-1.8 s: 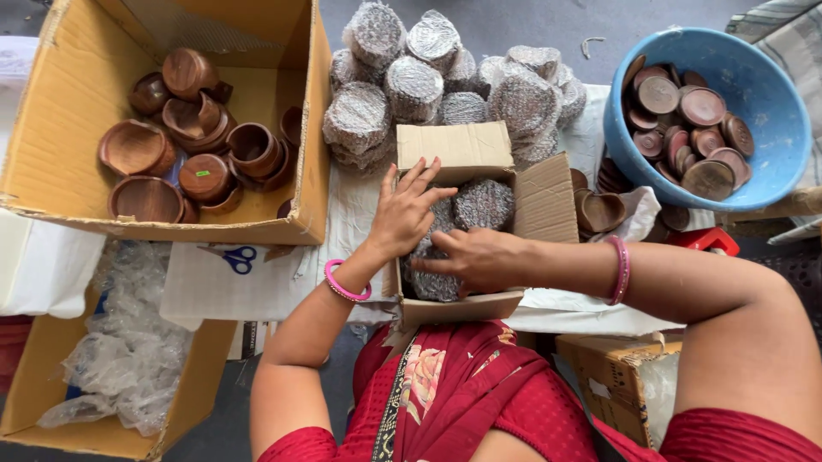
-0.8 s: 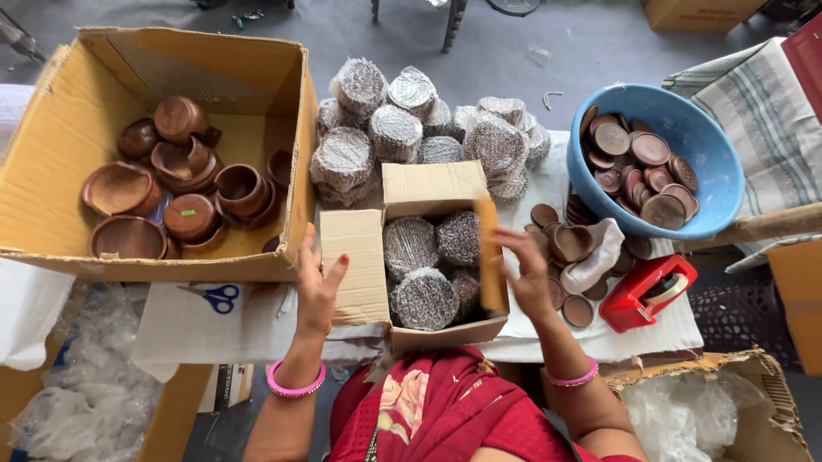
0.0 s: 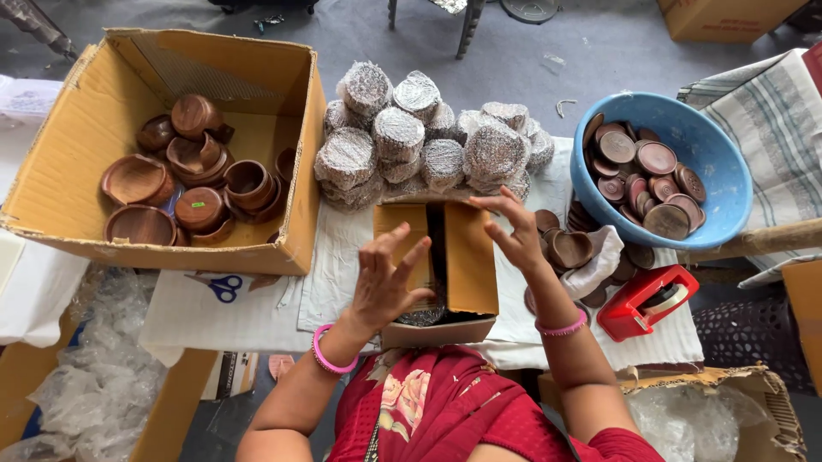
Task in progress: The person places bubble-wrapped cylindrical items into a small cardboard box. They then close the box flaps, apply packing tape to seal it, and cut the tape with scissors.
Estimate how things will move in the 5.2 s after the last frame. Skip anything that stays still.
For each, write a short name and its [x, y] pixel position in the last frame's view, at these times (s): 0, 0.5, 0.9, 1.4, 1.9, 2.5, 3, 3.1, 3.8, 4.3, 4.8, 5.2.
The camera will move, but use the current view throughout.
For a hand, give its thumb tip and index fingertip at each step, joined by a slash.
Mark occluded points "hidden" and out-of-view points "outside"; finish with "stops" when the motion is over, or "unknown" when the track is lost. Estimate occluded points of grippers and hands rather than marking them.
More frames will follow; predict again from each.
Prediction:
left hand: [431, 297]/[425, 238] [441, 306]/[450, 259] [412, 282]/[394, 256] [406, 237]/[359, 171] [398, 214]/[363, 162] [397, 231]/[419, 221] [436, 269]/[427, 235] [437, 269]/[429, 235] [286, 248]/[313, 213] [453, 282]/[447, 229] [454, 284]/[451, 247] [426, 248]/[429, 216]
right hand: [484, 225]/[479, 202] [461, 298]/[454, 282] [501, 266]/[504, 233] [475, 246]/[501, 190] [488, 313]/[483, 288] [478, 273]/[476, 228] [571, 237]/[538, 226] [559, 237]/[526, 219] [450, 266]/[447, 244] [453, 266]/[450, 247] [451, 222]/[453, 189] [446, 221]/[449, 189]

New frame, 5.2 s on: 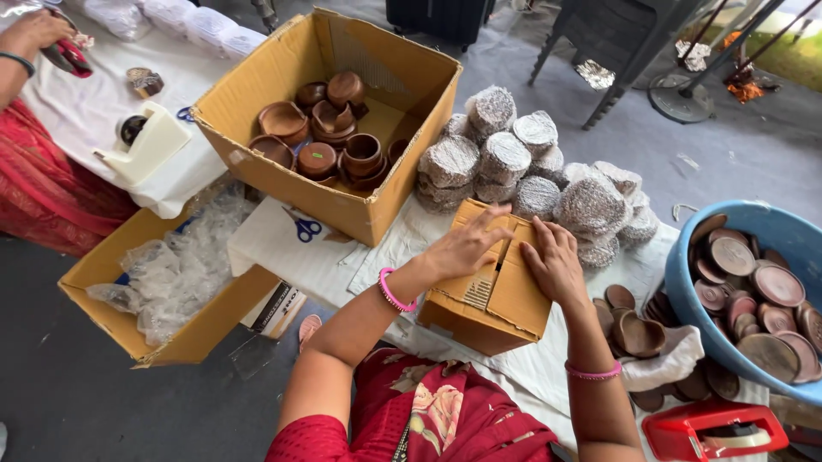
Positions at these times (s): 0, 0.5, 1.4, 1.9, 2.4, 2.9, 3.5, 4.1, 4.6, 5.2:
small cardboard box: [492, 276] [493, 275] [492, 276] [494, 274] [494, 272] [497, 263] [488, 264] [496, 252] [453, 235] [451, 235]
left hand: [496, 259]/[512, 232] [507, 247]/[514, 212] [508, 244]/[512, 210] [508, 242]/[514, 210] [502, 234]/[503, 196] [488, 207]/[485, 193] [486, 210]/[484, 191] [475, 200]/[482, 174] [432, 182]/[439, 159] [352, 142]/[317, 117]
right hand: [525, 245]/[539, 218] [520, 237]/[533, 214] [521, 236]/[535, 216] [521, 235]/[537, 217] [532, 233]/[563, 209] [550, 233]/[553, 220] [525, 230]/[537, 213] [550, 238]/[563, 216] [506, 222]/[518, 203] [506, 223]/[515, 204]

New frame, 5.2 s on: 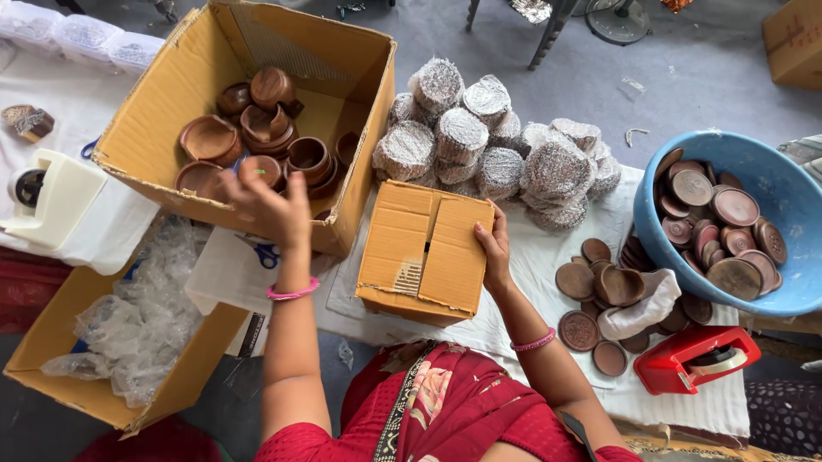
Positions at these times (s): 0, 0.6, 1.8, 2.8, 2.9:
small cardboard box: [425, 249] [427, 249] [401, 269] [258, 278] [265, 271]
small blue-handled scissors: [262, 250] [263, 245] hidden [123, 327] [126, 356]
left hand: [296, 174]/[247, 158] [272, 244]/[247, 236] [330, 301]/[327, 301] [168, 321]/[161, 327] [159, 330]/[159, 336]
right hand: [480, 227]/[485, 201] [479, 228]/[485, 200] [456, 257]/[474, 224] [318, 261]/[321, 225] [356, 273]/[360, 240]

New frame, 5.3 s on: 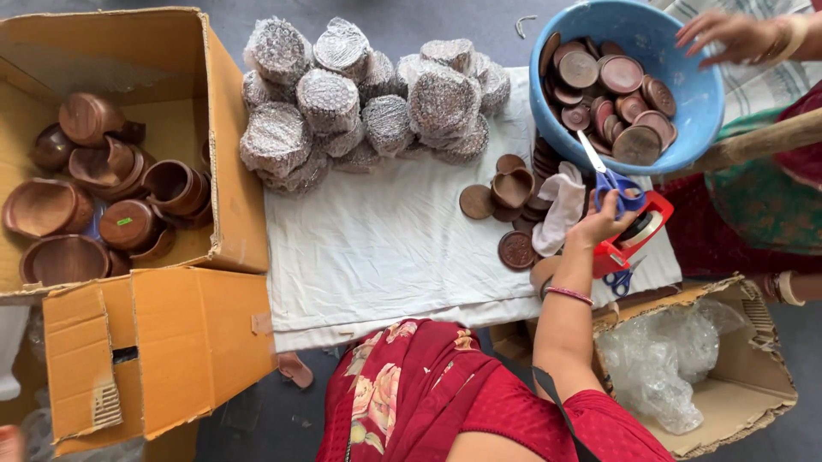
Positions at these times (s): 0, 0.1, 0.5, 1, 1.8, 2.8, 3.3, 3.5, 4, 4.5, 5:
small cardboard box: [148, 353] [148, 353] [145, 363] [155, 384] [403, 212] [414, 232] stops
brown packing tape roll: [550, 276] [550, 276] [550, 276] [550, 276] [550, 276] [432, 219] [430, 199] [420, 181] [427, 187] [415, 191] [413, 194]
large blue-handled scissors: [606, 178] [597, 178] [517, 189] [518, 209] stops
right hand: [618, 190]/[631, 190] [598, 196]/[609, 198] [496, 212]/[505, 190] [269, 405]/[240, 292] [441, 248]/[460, 184] [425, 236]/[427, 170] [446, 220]/[444, 161] [458, 190]/[453, 154] [435, 200]/[445, 163] [432, 200]/[417, 159] [440, 198]/[428, 174]

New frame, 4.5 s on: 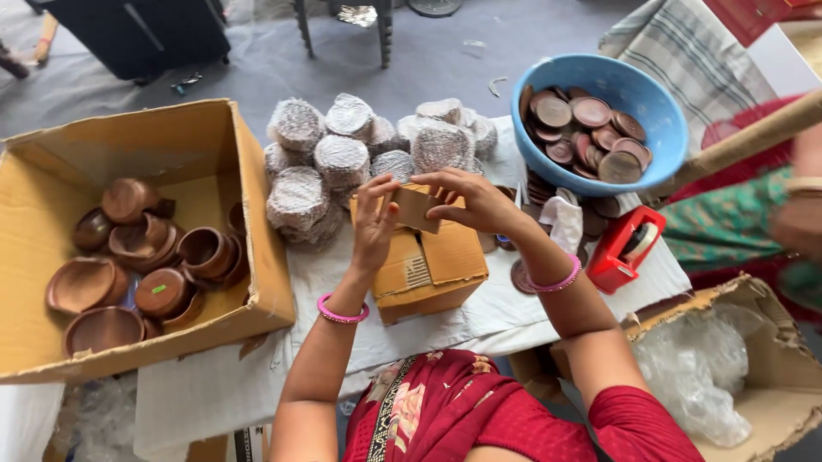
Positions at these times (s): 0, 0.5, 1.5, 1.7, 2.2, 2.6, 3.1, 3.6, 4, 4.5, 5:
brown packing tape roll: [414, 208] [411, 211] [406, 216] [408, 215] [412, 208] [424, 214] [430, 191] [467, 216] [507, 204] [434, 140] [428, 198]
left hand: [399, 207]/[396, 183] [438, 240]/[399, 182] [431, 234]/[405, 185] [434, 237]/[405, 185] [433, 234]/[425, 200] [410, 204]/[413, 194] [388, 207]/[380, 187] [375, 182]/[373, 175] [336, 202]/[353, 190] [400, 292]/[375, 282] [406, 263]/[382, 230]
right hand: [430, 216]/[412, 180] [437, 214]/[423, 193] [434, 227]/[434, 219] [430, 225]/[433, 212] [443, 254]/[436, 249] [430, 259]/[467, 179] [449, 191]/[451, 152] [484, 217]/[482, 196] [535, 206]/[521, 191] [459, 122]/[435, 121] [439, 186]/[428, 170]

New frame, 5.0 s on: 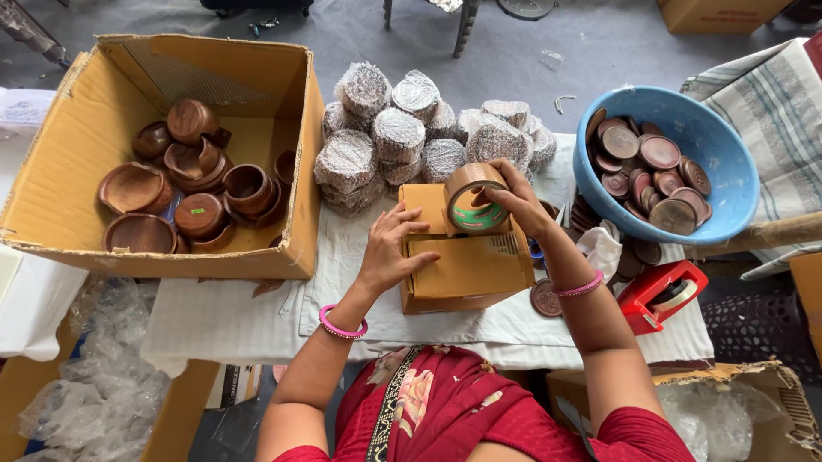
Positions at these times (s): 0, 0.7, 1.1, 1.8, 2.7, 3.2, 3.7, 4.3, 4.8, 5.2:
brown packing tape roll: [478, 199] [460, 201] [461, 207] [447, 216] [457, 206] [464, 220] [466, 222] stops
left hand: [437, 257]/[422, 219] [425, 214]/[425, 220] [424, 222]/[423, 224] [395, 225]/[403, 231] [406, 214]/[410, 220] [366, 211]/[366, 217] [383, 235]/[374, 233] [402, 250]/[393, 222] [402, 265]/[399, 235] [431, 267]/[393, 213]
right hand: [490, 191]/[482, 172] [481, 210]/[473, 169] [481, 223]/[471, 182] [456, 232]/[444, 187] [485, 222]/[473, 172] [478, 247]/[474, 187] [484, 237]/[468, 193] [488, 241]/[465, 196] [491, 241]/[467, 197] [477, 249]/[479, 186]

